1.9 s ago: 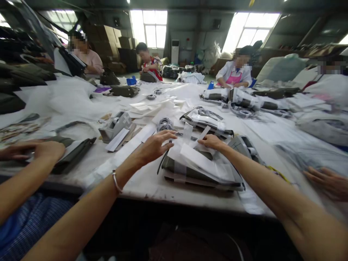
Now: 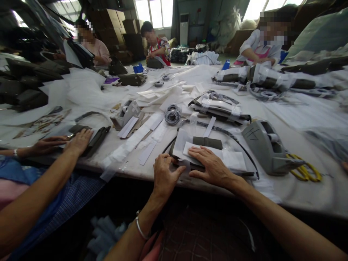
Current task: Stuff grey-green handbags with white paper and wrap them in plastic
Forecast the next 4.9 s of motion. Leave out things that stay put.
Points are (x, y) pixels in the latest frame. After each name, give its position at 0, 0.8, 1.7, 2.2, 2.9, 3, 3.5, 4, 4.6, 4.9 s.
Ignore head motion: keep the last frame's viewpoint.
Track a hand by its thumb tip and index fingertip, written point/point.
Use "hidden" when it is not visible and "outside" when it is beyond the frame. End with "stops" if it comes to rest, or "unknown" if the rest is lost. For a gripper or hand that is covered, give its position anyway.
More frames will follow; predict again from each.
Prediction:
translucent wrapping band: (184, 168) (191, 155) (190, 155) (189, 139) (186, 148) (186, 149) (187, 154) (188, 156) (188, 177) (189, 156)
left hand: (181, 167)/(177, 164) (188, 153)/(188, 155) (188, 148)/(188, 153) (189, 152)/(190, 146) (189, 151)/(187, 141) (187, 152)/(189, 144) (181, 154)/(190, 150) (180, 151)/(184, 150) (185, 181)/(182, 184) (184, 156)/(184, 158)
right hand: (189, 174)/(186, 153) (189, 174)/(186, 155) (190, 127)/(196, 127) (186, 126)/(188, 127) (186, 150)/(184, 153) (187, 152)/(184, 155) (187, 158)/(186, 160) (187, 161)/(188, 167) (202, 171)/(184, 165) (193, 181)/(189, 170)

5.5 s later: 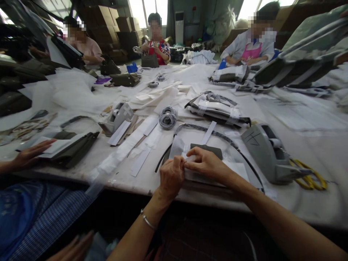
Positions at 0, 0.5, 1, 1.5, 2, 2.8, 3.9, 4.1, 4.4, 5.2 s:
grey-green handbag with white wrapping: (208, 165) (206, 167) (207, 168) (207, 166) (207, 163) (210, 162) (200, 162) (202, 171) (206, 171) (208, 175)
translucent wrapping band: (188, 159) (187, 158) (185, 162) (187, 155) (186, 154) (188, 159) (188, 174) stops
left hand: (183, 160)/(183, 163) (185, 167)/(181, 151) (183, 165)/(179, 151) (185, 165)/(188, 166) (183, 165)/(187, 167) (187, 160)/(186, 163) (199, 163)/(188, 153) (198, 166)/(187, 157) (197, 166)/(187, 155) (176, 148)/(177, 139)
right hand: (185, 165)/(187, 160) (186, 156)/(188, 157) (186, 158)/(187, 158) (186, 154)/(186, 145) (185, 149)/(186, 147) (206, 138)/(203, 139) unknown

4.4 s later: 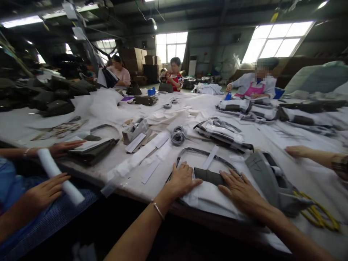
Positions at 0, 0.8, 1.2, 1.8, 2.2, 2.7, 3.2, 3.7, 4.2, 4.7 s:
coiled grey strap: (178, 136) (178, 136) (178, 136) (178, 136) (193, 141) (194, 156) (197, 156) (197, 155) (197, 153) (197, 150)
white paper strip: (210, 157) (210, 157) (210, 157) (210, 157) (210, 157) (210, 157) (208, 155) (206, 153) (194, 141) (197, 151)
left hand: (203, 181)/(194, 171) (185, 161)/(186, 153) (187, 211)/(190, 188) (176, 150)/(178, 148) (175, 151)/(177, 149) (178, 149)/(180, 147) (192, 151)/(194, 145) (192, 150)/(193, 148) (191, 148)/(192, 148) (191, 146)/(193, 145)
right hand: (220, 187)/(220, 174) (212, 160)/(217, 166) (210, 160)/(217, 165) (180, 137)/(182, 132) (192, 139)/(190, 138) (196, 151)/(197, 146) (199, 152)/(198, 146) (204, 158)/(210, 162) (199, 144)/(201, 144) (198, 153)/(198, 153)

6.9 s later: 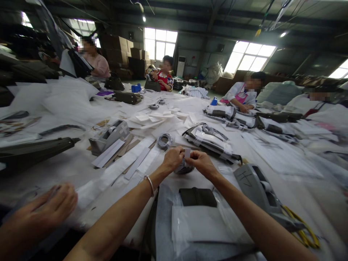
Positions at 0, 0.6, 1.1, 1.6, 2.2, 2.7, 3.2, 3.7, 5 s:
coiled grey strap: (184, 164) (184, 165) (184, 167) (180, 166) (173, 167) (176, 165) (176, 162) hidden (187, 160)
white paper strip: (187, 154) (188, 160) (185, 166) (180, 161) (176, 159) (178, 159) (178, 157) hidden (183, 157)
left hand: (183, 153)/(184, 156) (190, 164)/(186, 156) (183, 168)/(184, 164) (184, 164)/(179, 164) (178, 160)/(177, 161) (176, 161)/(176, 160) (179, 161)/(176, 158) unknown
right hand: (185, 159)/(189, 161) (185, 165)/(187, 164) (185, 163)/(187, 164) (182, 159)/(181, 160) (178, 173)/(177, 158) (221, 173)/(218, 165) (295, 213)/(286, 215) (309, 227)/(308, 229) (182, 160)/(186, 167)

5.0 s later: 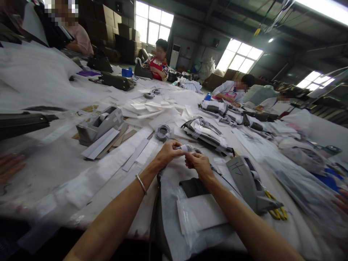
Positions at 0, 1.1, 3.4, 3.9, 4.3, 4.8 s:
coiled grey strap: (189, 152) (187, 158) stops
left hand: (184, 152)/(184, 148) (177, 148)/(174, 151) unknown
right hand: (184, 152)/(186, 159) (186, 153)/(185, 152) stops

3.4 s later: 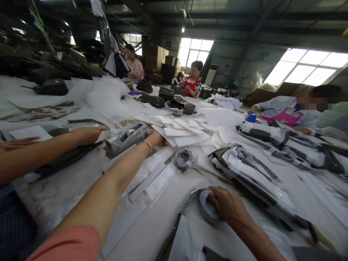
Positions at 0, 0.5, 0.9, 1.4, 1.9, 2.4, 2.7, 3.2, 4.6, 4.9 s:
coiled grey strap: (210, 205) (211, 204) (211, 204) (210, 202) (209, 201) (225, 233) stops
hang tag with string: hidden hidden hidden (148, 144) (136, 136) (153, 167) (176, 222) outside hidden hidden
right hand: (212, 195)/(209, 194) (211, 196)/(208, 193) (211, 195)/(208, 192) (211, 194)/(208, 194) (211, 195)/(208, 195) (178, 206)/(179, 178) (180, 220)/(176, 213) outside/(206, 256) unknown

